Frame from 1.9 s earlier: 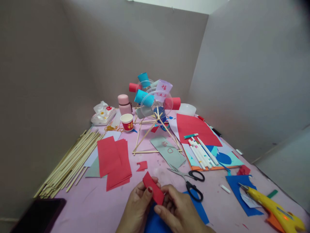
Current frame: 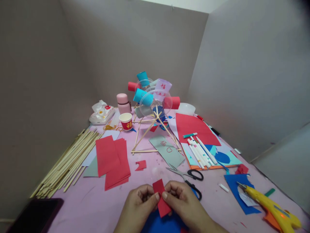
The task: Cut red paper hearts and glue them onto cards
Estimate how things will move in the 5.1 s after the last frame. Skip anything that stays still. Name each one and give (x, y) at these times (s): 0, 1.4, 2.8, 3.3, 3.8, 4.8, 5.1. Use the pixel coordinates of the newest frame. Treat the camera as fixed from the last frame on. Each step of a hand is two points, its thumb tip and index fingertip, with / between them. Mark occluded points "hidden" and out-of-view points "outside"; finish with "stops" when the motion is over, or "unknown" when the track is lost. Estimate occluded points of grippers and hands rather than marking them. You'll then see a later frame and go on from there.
small red paper strip: (161, 197) (160, 190) (160, 190) (161, 194) (175, 172) (169, 178) (170, 178)
left hand: (163, 192)/(157, 204) (163, 195)/(159, 204) (162, 191)/(160, 199) (162, 189)/(161, 203) (183, 228)/(189, 225) outside outside
right hand: (160, 192)/(163, 202) (161, 194)/(162, 202) (163, 195)/(169, 208) (166, 194)/(169, 203) (177, 172)/(181, 180) (172, 178)/(176, 185) (173, 177)/(176, 184)

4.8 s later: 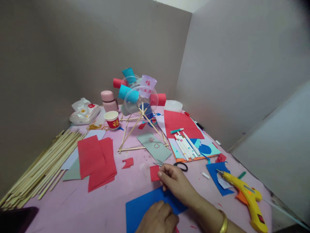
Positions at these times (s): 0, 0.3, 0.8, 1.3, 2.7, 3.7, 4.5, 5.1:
small red paper strip: (155, 173) (155, 173) (149, 183) (149, 183) (144, 183) (150, 183) (149, 185) (148, 185)
left hand: (180, 225)/(177, 226) (177, 224)/(173, 232) (143, 195)/(150, 190) (148, 193)/(152, 191) (146, 183)/(140, 192) (151, 188)/(149, 184) (150, 191)/(148, 185) (151, 191)/(148, 185)
right hand: (157, 173)/(161, 180) (158, 173)/(162, 179) (151, 183)/(154, 192) (151, 182)/(155, 192) (156, 188)/(153, 195) (151, 181)/(155, 189) (150, 183)/(153, 191) (150, 186)/(153, 193)

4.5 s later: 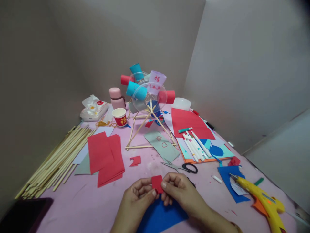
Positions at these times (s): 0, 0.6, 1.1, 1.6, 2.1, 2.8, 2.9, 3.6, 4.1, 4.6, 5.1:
left hand: (158, 190)/(156, 184) (159, 191)/(156, 184) (160, 189)/(155, 184) (157, 188)/(151, 180) (159, 186)/(158, 199) (157, 184)/(156, 197) (156, 184)/(156, 197) (157, 187)/(157, 198) stops
right hand: (159, 183)/(162, 191) (159, 185)/(161, 192) (159, 191)/(162, 198) (156, 190)/(162, 196) (157, 190)/(163, 193) (155, 196)/(159, 196) (156, 193)/(157, 195) (159, 184)/(161, 195) (158, 187)/(162, 196) stops

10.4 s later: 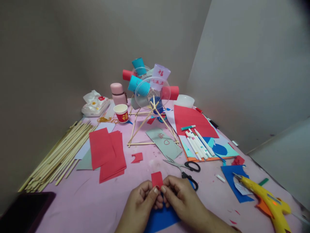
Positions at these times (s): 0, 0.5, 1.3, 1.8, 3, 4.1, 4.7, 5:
left hand: (162, 186)/(162, 198) (162, 186)/(161, 194) (162, 184)/(161, 195) (161, 196)/(165, 191) (165, 191)/(162, 199) (163, 190)/(159, 198) (164, 191)/(159, 197) (161, 189)/(158, 191)
right hand: (159, 189)/(162, 198) (164, 184)/(159, 165) (160, 186)/(163, 191) (161, 185)/(165, 191) (160, 186)/(166, 192) (159, 186)/(163, 194) stops

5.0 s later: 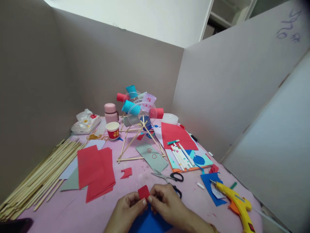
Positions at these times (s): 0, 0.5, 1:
left hand: (150, 199)/(147, 204) (149, 200)/(144, 203) (144, 194)/(141, 195)
right hand: (146, 198)/(150, 206) (145, 198)/(150, 203) (161, 178)/(160, 185)

